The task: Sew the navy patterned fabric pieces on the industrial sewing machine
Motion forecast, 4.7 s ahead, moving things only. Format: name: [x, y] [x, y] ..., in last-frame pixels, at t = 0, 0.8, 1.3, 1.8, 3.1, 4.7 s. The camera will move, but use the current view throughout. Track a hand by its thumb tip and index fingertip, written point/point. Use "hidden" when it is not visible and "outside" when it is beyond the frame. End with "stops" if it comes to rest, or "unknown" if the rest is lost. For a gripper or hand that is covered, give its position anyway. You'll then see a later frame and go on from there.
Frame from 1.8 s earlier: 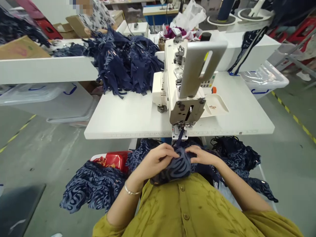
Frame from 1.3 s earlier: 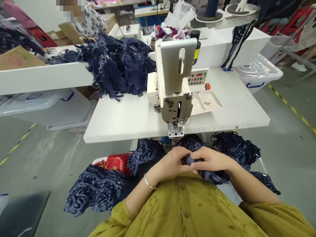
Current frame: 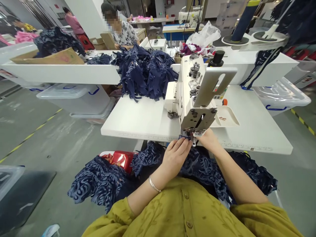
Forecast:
navy patterned fabric piece: [197, 162] [196, 163] [190, 161] [141, 156] [150, 156] [150, 156]
left hand: [185, 150]/[192, 143] [186, 150]/[193, 142] [185, 180]/[174, 151] [132, 161]/[129, 148] [195, 162]/[193, 166] unknown
right hand: [192, 130]/[188, 126] [199, 134]/[199, 127] [201, 163]/[191, 162] [188, 155]/[186, 154] [205, 167]/[190, 159] [203, 158]/[202, 156]

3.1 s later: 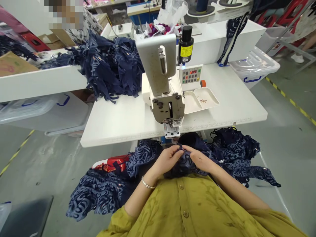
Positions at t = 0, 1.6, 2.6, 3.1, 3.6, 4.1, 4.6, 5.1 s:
navy patterned fabric piece: [184, 165] hidden [182, 159] [182, 150] [182, 148] [183, 150] [176, 165] [141, 169]
right hand: [192, 154]/[178, 150] [193, 143]/[192, 142] [188, 135]/[180, 132] [173, 121]/[170, 117] [173, 119]/[170, 112] [175, 120]/[173, 116] [176, 140]/[176, 145] [161, 153]/[160, 152]

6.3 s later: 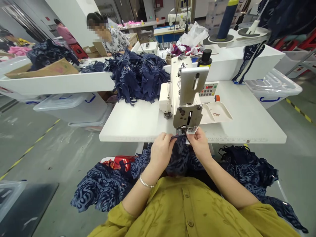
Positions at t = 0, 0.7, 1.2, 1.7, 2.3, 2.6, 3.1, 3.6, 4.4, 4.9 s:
navy patterned fabric piece: [179, 157] [187, 156] [186, 155] [176, 158] [137, 158] [152, 157] [147, 158] stops
navy patterned fabric piece: hidden hidden hidden hidden hidden [199, 168] [193, 176] [197, 164] [193, 151] [192, 149]
left hand: [175, 139]/[173, 136] [183, 147]/[188, 139] [182, 147]/[188, 140] [190, 175]/[183, 148] [129, 165]/[125, 152] [154, 168]/[151, 156] [190, 168]/[181, 172] [195, 158]/[196, 160] [178, 149]/[186, 139] [179, 149]/[185, 139]
right hand: [187, 132]/[188, 129] [185, 129]/[185, 120] [187, 127]/[188, 121] [192, 159]/[193, 166] [185, 153]/[184, 154] [197, 162]/[199, 163] [198, 172]/[197, 175] [200, 144]/[194, 147] [186, 126]/[183, 118] [185, 125]/[183, 119]

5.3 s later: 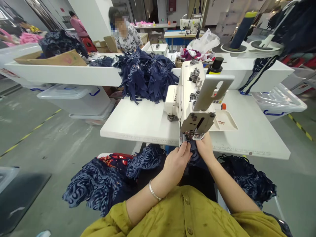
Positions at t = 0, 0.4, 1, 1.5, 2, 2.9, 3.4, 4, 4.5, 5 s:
navy patterned fabric piece: [195, 155] [184, 178] [192, 174] [208, 185] [191, 172] [192, 162] [191, 162] [188, 173] [151, 157] hidden
left hand: [189, 153]/[189, 145] [183, 171]/[194, 177] [179, 159]/[182, 152] [205, 171]/[209, 172] [191, 157]/[191, 155] [184, 152]/[190, 143] [185, 152]/[190, 143] [171, 168]/[168, 155] [145, 166]/[138, 156] [192, 155]/[201, 150]
right hand: [195, 133]/[194, 129] [186, 171]/[182, 160] [202, 169]/[201, 170] [208, 157]/[210, 174] [196, 151]/[196, 152] [192, 132]/[185, 131] [195, 134]/[193, 136] [201, 171]/[191, 171] [199, 168]/[195, 168] [235, 196]/[243, 199]

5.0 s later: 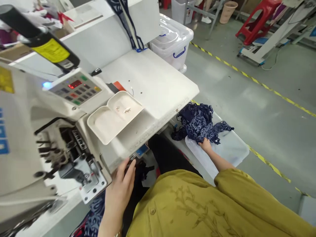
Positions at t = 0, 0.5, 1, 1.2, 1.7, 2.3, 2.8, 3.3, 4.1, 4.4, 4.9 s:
bundle of navy patterned fabric pieces: [197, 123] [197, 118] [196, 118] [195, 120] [195, 122] [194, 124] [193, 124] [192, 127] [193, 135] [192, 135] [227, 159]
left hand: [132, 171]/[134, 159] [149, 137]/[144, 121] stops
right hand: [197, 141]/[201, 137] [193, 124]/[204, 116] [190, 126]/[195, 117] [190, 132]/[193, 122] [196, 147]/[199, 137] [196, 144]/[194, 141] [191, 137]/[191, 135] [188, 138]/[188, 128] [190, 135]/[189, 133] [195, 141]/[194, 138] [234, 151]/[226, 146]

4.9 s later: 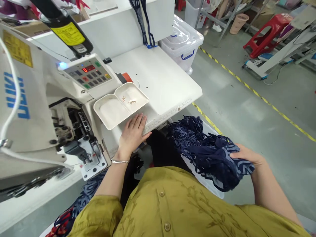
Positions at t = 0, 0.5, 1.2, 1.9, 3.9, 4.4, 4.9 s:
bundle of navy patterned fabric pieces: [220, 161] [158, 159] [156, 157] [154, 157] [154, 157] [154, 157] [155, 163]
stack of navy patterned fabric pieces: hidden [76, 215] outside outside outside outside outside
left hand: [150, 132]/[146, 116] [121, 164]/[126, 157] unknown
right hand: [227, 154]/[220, 149] [152, 151]/[153, 142] [147, 145]/[150, 140] [147, 145]/[152, 139] [145, 146]/[150, 141] [145, 155]/[149, 150] [131, 198]/[130, 202]

